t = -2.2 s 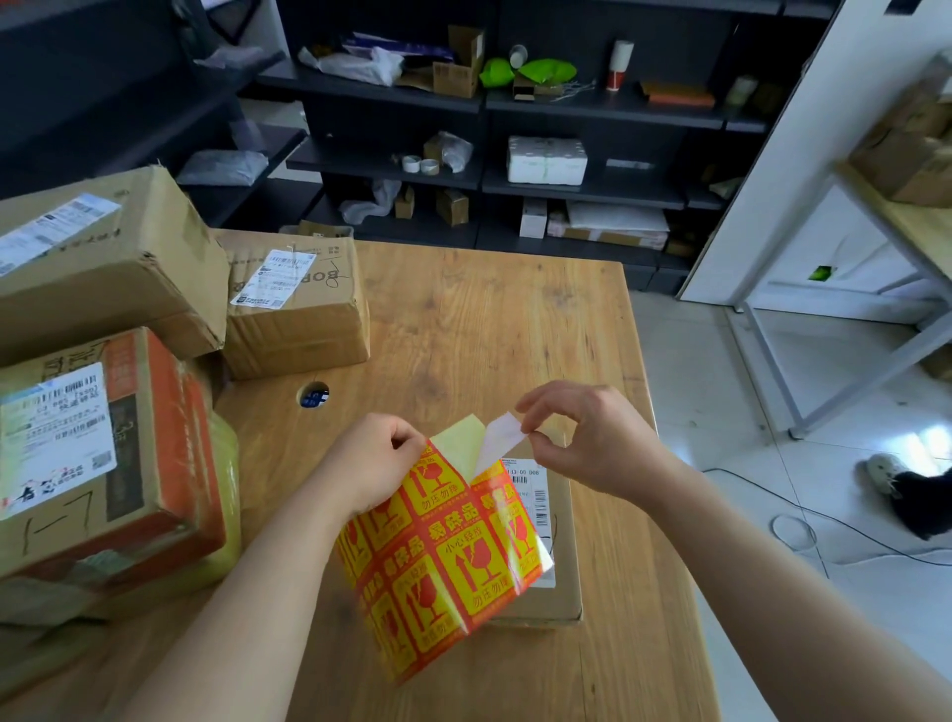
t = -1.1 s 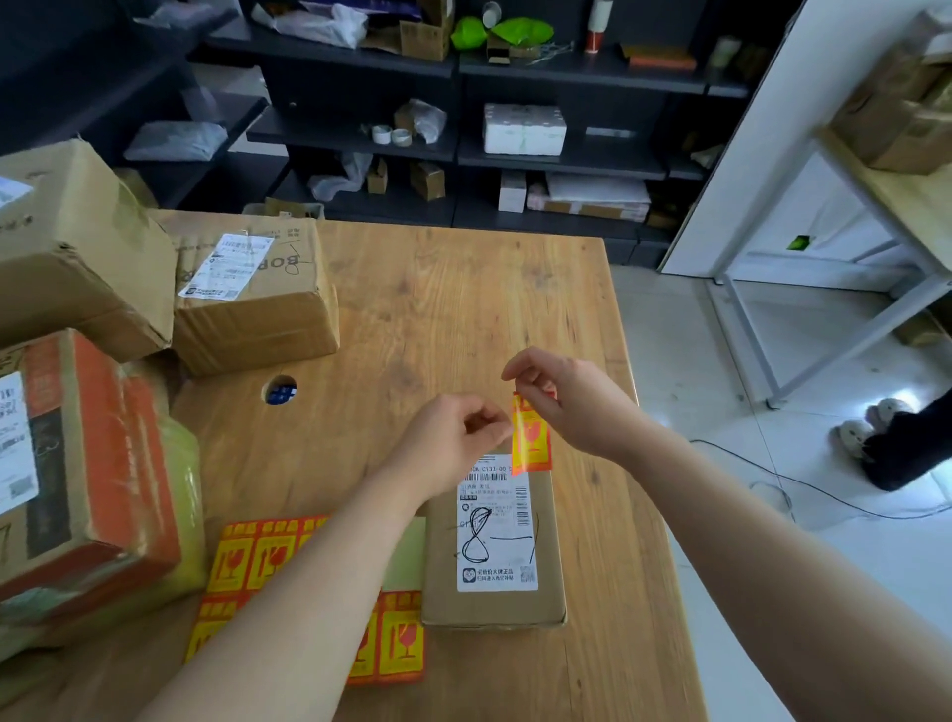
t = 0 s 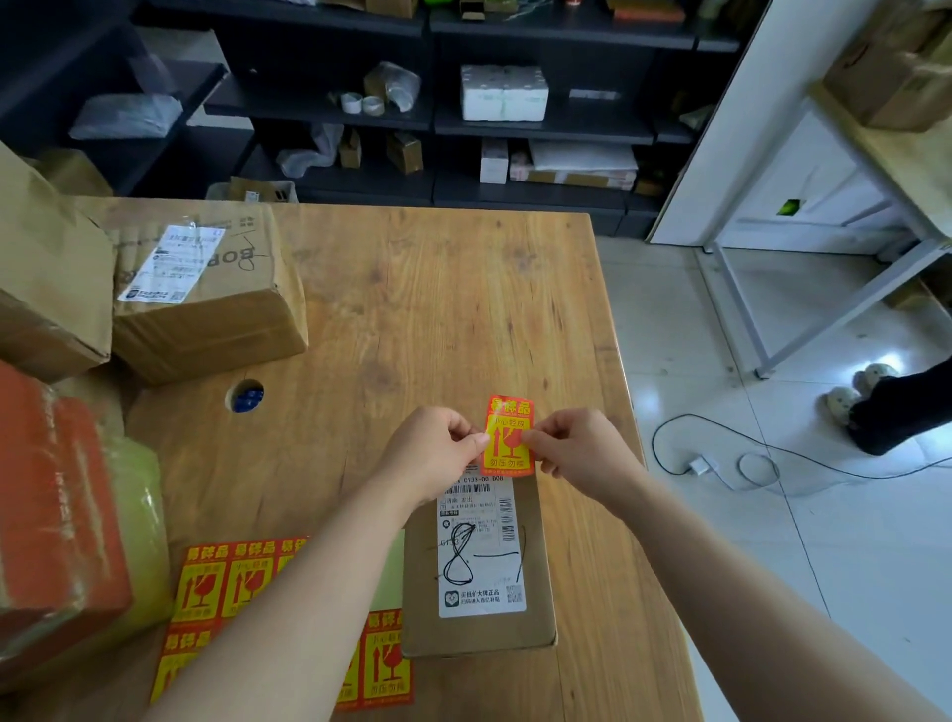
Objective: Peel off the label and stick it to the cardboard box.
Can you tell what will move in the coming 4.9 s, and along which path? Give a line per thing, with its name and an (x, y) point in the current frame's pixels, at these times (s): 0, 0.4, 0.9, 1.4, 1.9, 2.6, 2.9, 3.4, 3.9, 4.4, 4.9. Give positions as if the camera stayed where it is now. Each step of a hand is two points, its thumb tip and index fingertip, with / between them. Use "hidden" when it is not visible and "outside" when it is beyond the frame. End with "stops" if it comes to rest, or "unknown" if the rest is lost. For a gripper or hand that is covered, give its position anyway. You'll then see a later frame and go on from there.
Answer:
left hand: (488, 432)/(480, 450) (491, 439)/(479, 457) (494, 442)/(481, 458) (494, 444)/(477, 465) (494, 447)/(479, 465) (497, 442)/(477, 466) (495, 434)/(478, 455) (500, 443)/(481, 458) (499, 446)/(482, 460) (495, 448)/(482, 443) (500, 441)/(510, 409)
right hand: (519, 430)/(525, 450) (520, 438)/(532, 459) (519, 442)/(533, 452) (520, 439)/(534, 457) (520, 441)/(532, 458) (523, 438)/(535, 456) (524, 432)/(534, 449) (524, 438)/(535, 453) (523, 442)/(536, 454) (520, 445)/(545, 430) (519, 437)/(509, 411)

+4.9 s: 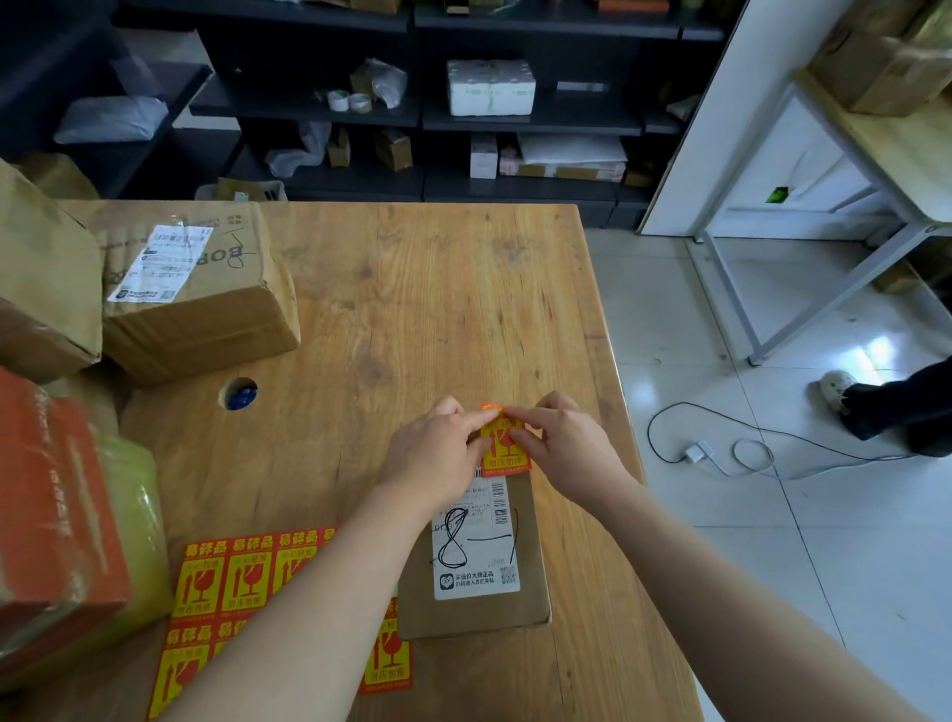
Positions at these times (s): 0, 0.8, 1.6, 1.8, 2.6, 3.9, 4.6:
red and yellow fragile sticker: (504, 442) (500, 439) (500, 441) (501, 443) (501, 444) (569, 185) (562, 170)
small cardboard box marked 8: (474, 533) (474, 533) (474, 533) (474, 533) (474, 533) (543, 233) (545, 200)
left hand: (492, 430)/(501, 398) (477, 413)/(488, 396) (492, 453)/(478, 399) (478, 440)/(479, 396) (456, 440)/(445, 403) (516, 282)/(502, 262) (518, 219)/(497, 214)
right hand: (510, 425)/(500, 400) (507, 418)/(497, 398) (504, 453)/(527, 398) (515, 441)/(528, 389) (524, 442)/(528, 411) (556, 277)/(571, 249) (550, 227)/(565, 202)

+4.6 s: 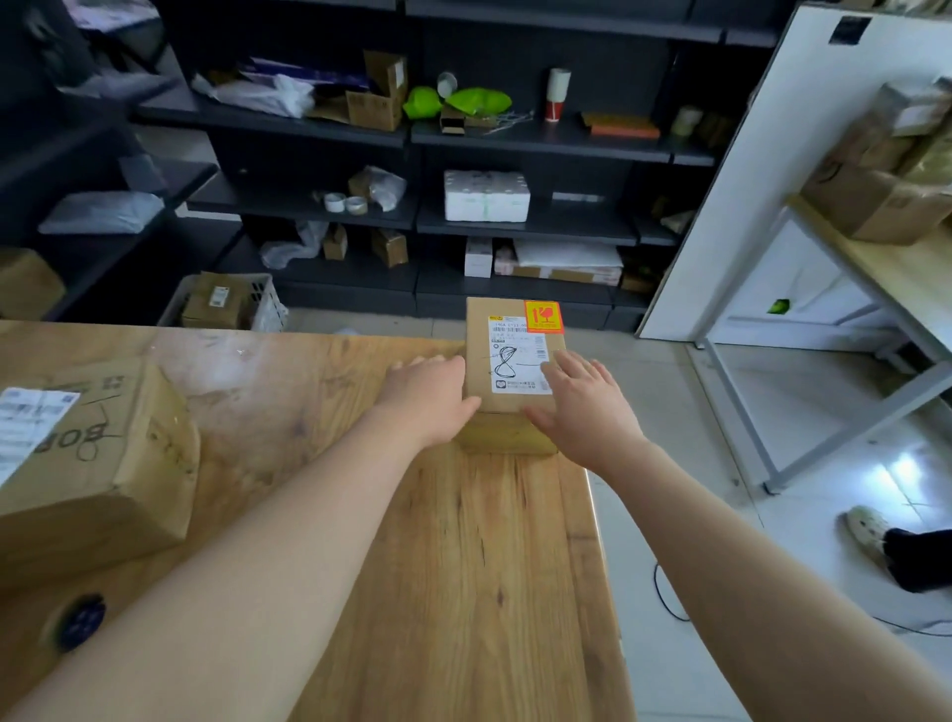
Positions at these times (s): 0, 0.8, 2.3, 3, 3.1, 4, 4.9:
right hand: (520, 403)/(541, 366) outside outside outside outside outside outside

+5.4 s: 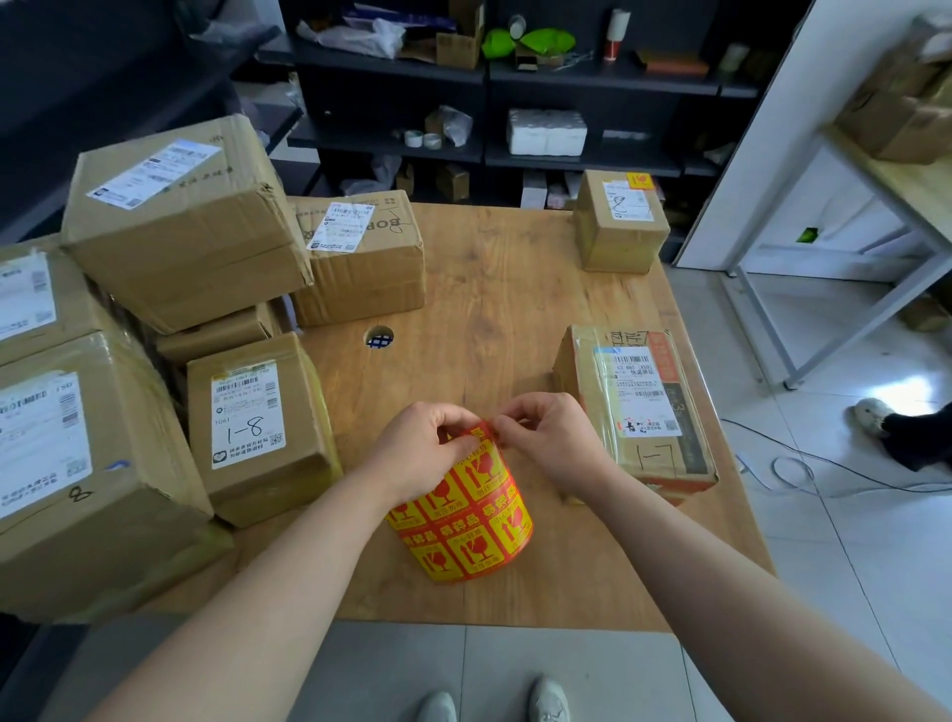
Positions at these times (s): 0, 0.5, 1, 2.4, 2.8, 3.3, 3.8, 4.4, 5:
sheet of red and yellow fragile stickers: (463, 515) (465, 523) (462, 526) (468, 426) stops
red and yellow fragile sticker: hidden hidden hidden (544, 412) (565, 397) (672, 311) (665, 331) (652, 331) (650, 331)
left hand: (480, 433)/(489, 425) (484, 438)/(490, 429) (486, 436)/(492, 427) (549, 440)/(515, 416) (552, 380)/(542, 386) (654, 300)/(648, 306) (657, 315)/(647, 326) (644, 319)/(636, 323) (641, 324)/(631, 327)
right hand: (493, 418)/(491, 430) (489, 430)/(489, 431) (494, 429)/(495, 433) (567, 407)/(558, 413) (587, 380)/(589, 386) (696, 309)/(692, 330) (680, 332)/(684, 347) (667, 327)/(667, 342) (662, 331)/(670, 340)

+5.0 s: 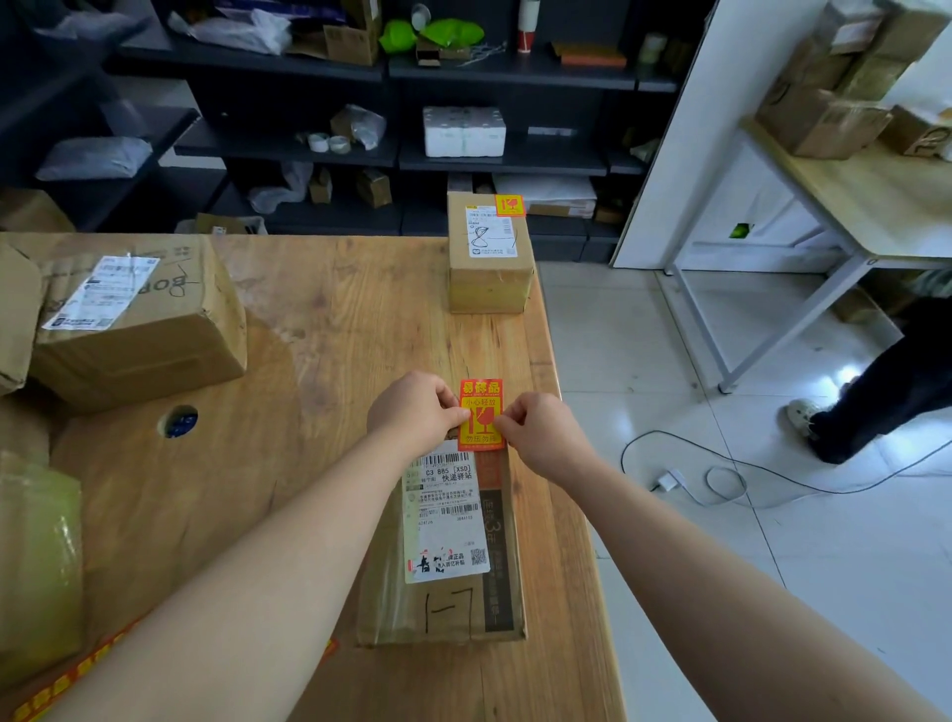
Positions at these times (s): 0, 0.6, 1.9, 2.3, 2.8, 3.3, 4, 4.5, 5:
orange and brown box marked 1-7: (445, 531) (445, 531) (445, 531) (445, 531) (438, 530) (423, 527) (383, 260) (398, 250) (403, 248)
red and yellow fragile sticker: (480, 414) (481, 413) (481, 437) (480, 433) (483, 431) (469, 419) (410, 194) (421, 193) (420, 194)
left hand: (470, 407)/(456, 411) (471, 408)/(458, 408) (471, 433)/(461, 416) (465, 437)/(463, 410) (407, 525)/(378, 458) (374, 633)/(361, 563) (348, 295)/(338, 270) (366, 272)/(357, 252) (210, 272)/(194, 269)
right hand: (496, 414)/(506, 425) (494, 415)/(504, 420) (486, 432)/(491, 425) (491, 449)/(499, 424) (472, 530)/(498, 474) (449, 632)/(465, 544) (406, 287)/(419, 253) (418, 269)/(432, 252) (267, 257)/(281, 241)

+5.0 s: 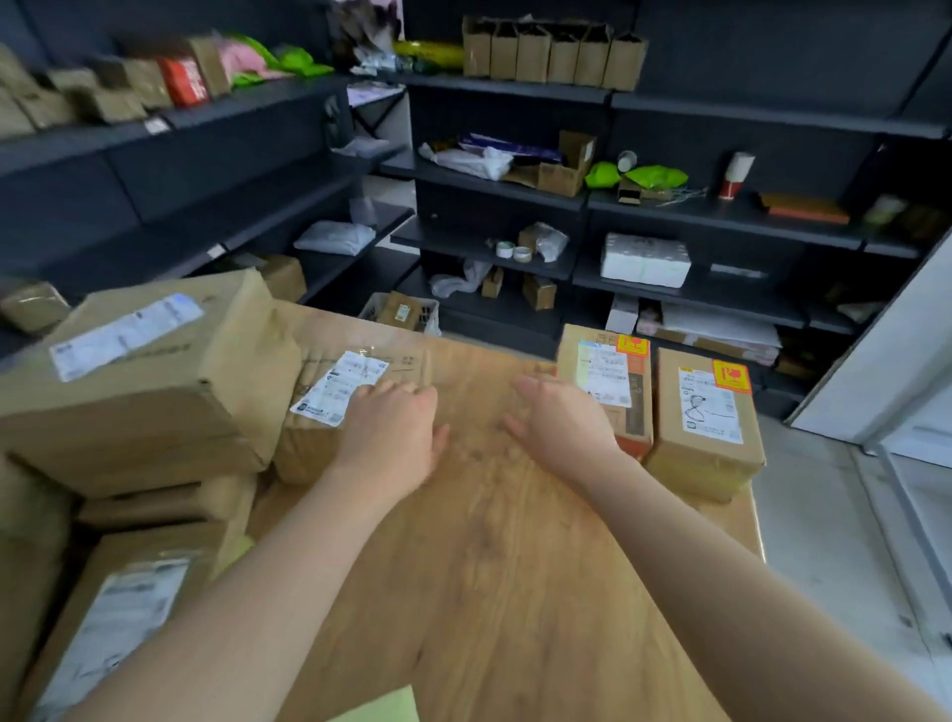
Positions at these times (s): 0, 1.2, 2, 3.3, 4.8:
sheet of red and yellow fragile stickers: (381, 709) (381, 709) (381, 709) outside outside
large cardboard box with slanted shipping label: (149, 380) (120, 390) outside outside outside
left hand: (451, 416)/(434, 406) (65, 462)/outside outside/(452, 711) outside outside
right hand: (502, 409)/(513, 391) (184, 465)/(229, 347) outside outside outside

